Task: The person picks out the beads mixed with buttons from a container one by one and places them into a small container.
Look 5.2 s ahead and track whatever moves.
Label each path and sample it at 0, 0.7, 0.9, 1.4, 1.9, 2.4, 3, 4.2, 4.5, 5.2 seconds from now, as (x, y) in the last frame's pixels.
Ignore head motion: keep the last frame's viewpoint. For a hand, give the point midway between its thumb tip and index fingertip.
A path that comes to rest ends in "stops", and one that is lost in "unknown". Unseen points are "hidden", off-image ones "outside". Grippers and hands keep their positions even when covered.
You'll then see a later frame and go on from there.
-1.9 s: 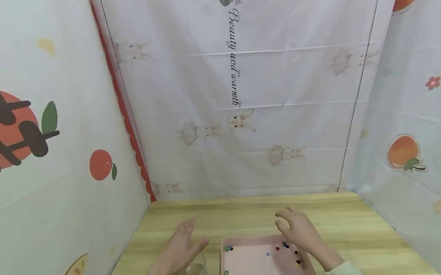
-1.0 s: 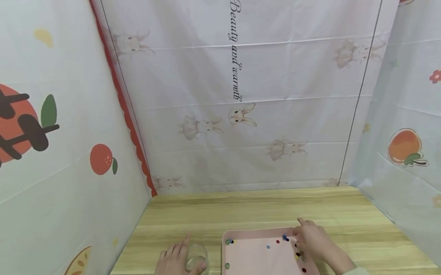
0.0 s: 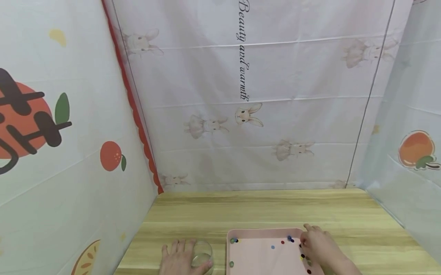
clear pale glass bead: (302, 241) (292, 232) (283, 231) (260, 226) (242, 229) (222, 236) (209, 243) (197, 260) (197, 260) hidden
right hand: (298, 245) (287, 231) (278, 231) (256, 226) (236, 231) (217, 237) (205, 243) (201, 250) (203, 246) (229, 249)

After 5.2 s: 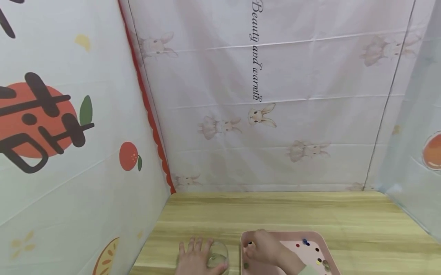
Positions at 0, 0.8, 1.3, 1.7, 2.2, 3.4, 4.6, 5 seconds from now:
green glass marble: (246, 266) (247, 266) (246, 265) (248, 256) (246, 246) (226, 243) (219, 251) (218, 254)
right hand: (242, 249) (243, 264) (242, 263) (245, 255) (242, 243) (224, 241) (215, 250) (215, 252)

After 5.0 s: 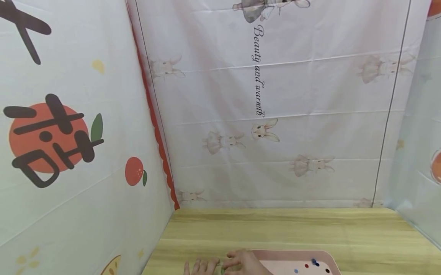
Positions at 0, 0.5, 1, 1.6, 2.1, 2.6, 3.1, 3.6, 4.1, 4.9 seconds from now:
green glass marble: (223, 270) outside stops
green glass marble: (252, 261) (252, 261) (252, 261) (252, 261) (252, 260) (252, 260) (252, 261) (251, 262) (252, 254) (247, 237)
right hand: (219, 269) (234, 244) (246, 252) (248, 257) (247, 255) (248, 258) (248, 261) (249, 263) (248, 256) (245, 238)

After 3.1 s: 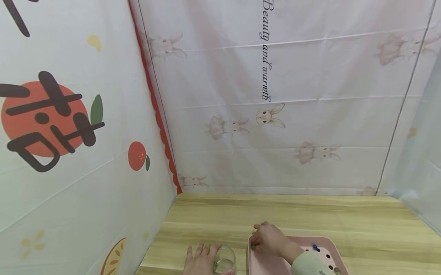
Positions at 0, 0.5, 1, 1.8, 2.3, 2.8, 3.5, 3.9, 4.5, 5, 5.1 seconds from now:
green glass marble: (253, 247) (252, 248) (253, 240) (249, 225) (240, 230) (231, 237) (227, 245) (226, 249) (227, 255) (228, 260) (228, 260)
right hand: (250, 247) (251, 248) (249, 242) (247, 226) (238, 231) (229, 238) (225, 244) (223, 249) (224, 254) (241, 234) (249, 231)

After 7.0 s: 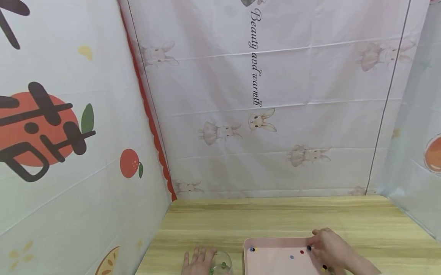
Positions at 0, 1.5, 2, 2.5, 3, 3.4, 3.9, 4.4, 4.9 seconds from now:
blue glass marble: (309, 248) (310, 247) (307, 242) (298, 233) (287, 227) (280, 223) (266, 225) (249, 230) (234, 237)
right hand: (306, 247) (305, 250) (302, 245) (293, 233) (282, 227) (275, 222) (262, 225) (245, 230) (230, 237)

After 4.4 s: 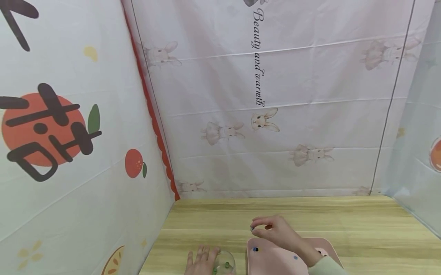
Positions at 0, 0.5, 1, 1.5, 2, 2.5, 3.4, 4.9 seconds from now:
blue glass marble: (252, 229) (237, 236) (229, 242) (224, 248) (222, 252) (223, 256) (218, 273) (218, 273)
right hand: (248, 229) (233, 236) (226, 241) (221, 247) (219, 251) (218, 255) (224, 252) (291, 236)

